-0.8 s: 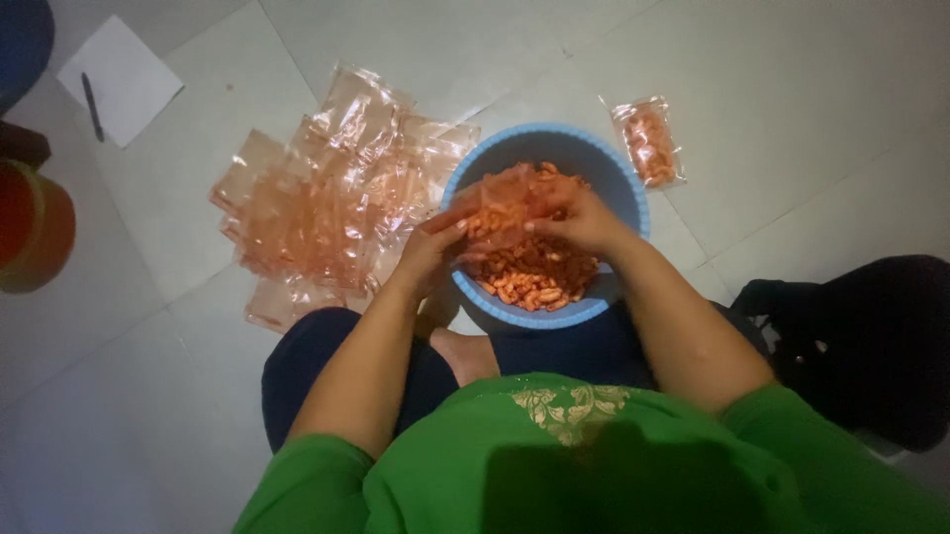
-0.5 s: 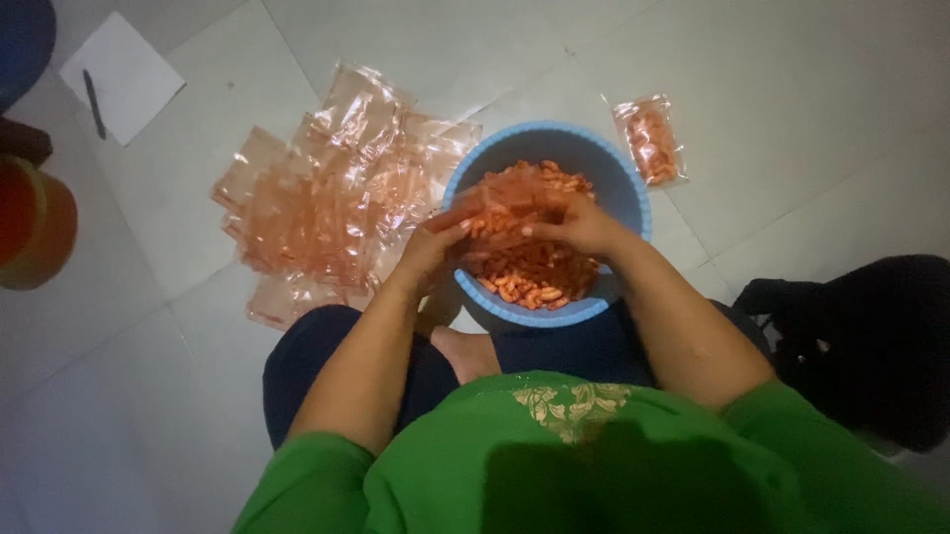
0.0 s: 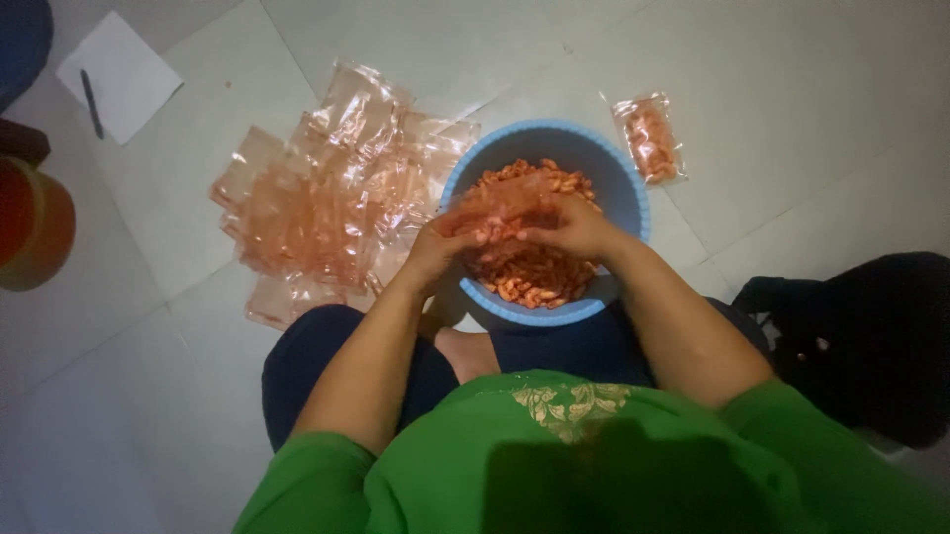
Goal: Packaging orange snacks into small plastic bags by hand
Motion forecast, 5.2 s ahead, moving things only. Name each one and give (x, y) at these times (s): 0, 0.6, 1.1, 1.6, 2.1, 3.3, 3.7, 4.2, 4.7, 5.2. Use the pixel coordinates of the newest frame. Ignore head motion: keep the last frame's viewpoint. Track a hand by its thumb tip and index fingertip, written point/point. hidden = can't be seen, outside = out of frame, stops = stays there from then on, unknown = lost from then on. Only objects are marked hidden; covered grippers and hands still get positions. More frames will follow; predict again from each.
left hand: (487, 237)/(481, 207) (464, 217)/(460, 196) (458, 218)/(460, 199) (460, 220)/(459, 201) (463, 220)/(462, 203) (463, 220)/(462, 201) (465, 222)/(465, 203) stops
right hand: (521, 235)/(519, 217) (554, 197)/(555, 189) (536, 218)/(537, 181) (540, 214)/(537, 195) (540, 231)/(543, 211) (541, 237)/(545, 226) (564, 167)/(559, 157) (565, 164)/(572, 136) (545, 176)/(562, 155) (534, 197)/(532, 185)

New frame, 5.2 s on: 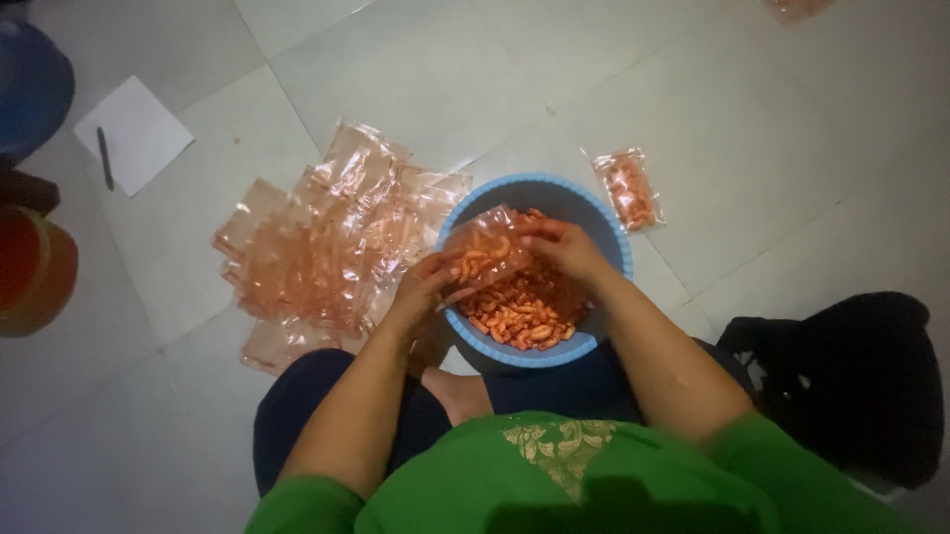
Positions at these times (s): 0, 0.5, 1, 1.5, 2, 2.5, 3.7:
left hand: (463, 268)/(462, 249) (462, 267)/(460, 247) (461, 268)/(460, 248) (468, 271)/(465, 251) (471, 274)/(469, 249) stops
right hand: (521, 244)/(519, 233) (540, 229)/(557, 210) (535, 234)/(534, 213) (528, 227)/(544, 212) (513, 248)/(515, 232) (516, 256)/(523, 223) (512, 258)/(513, 228)

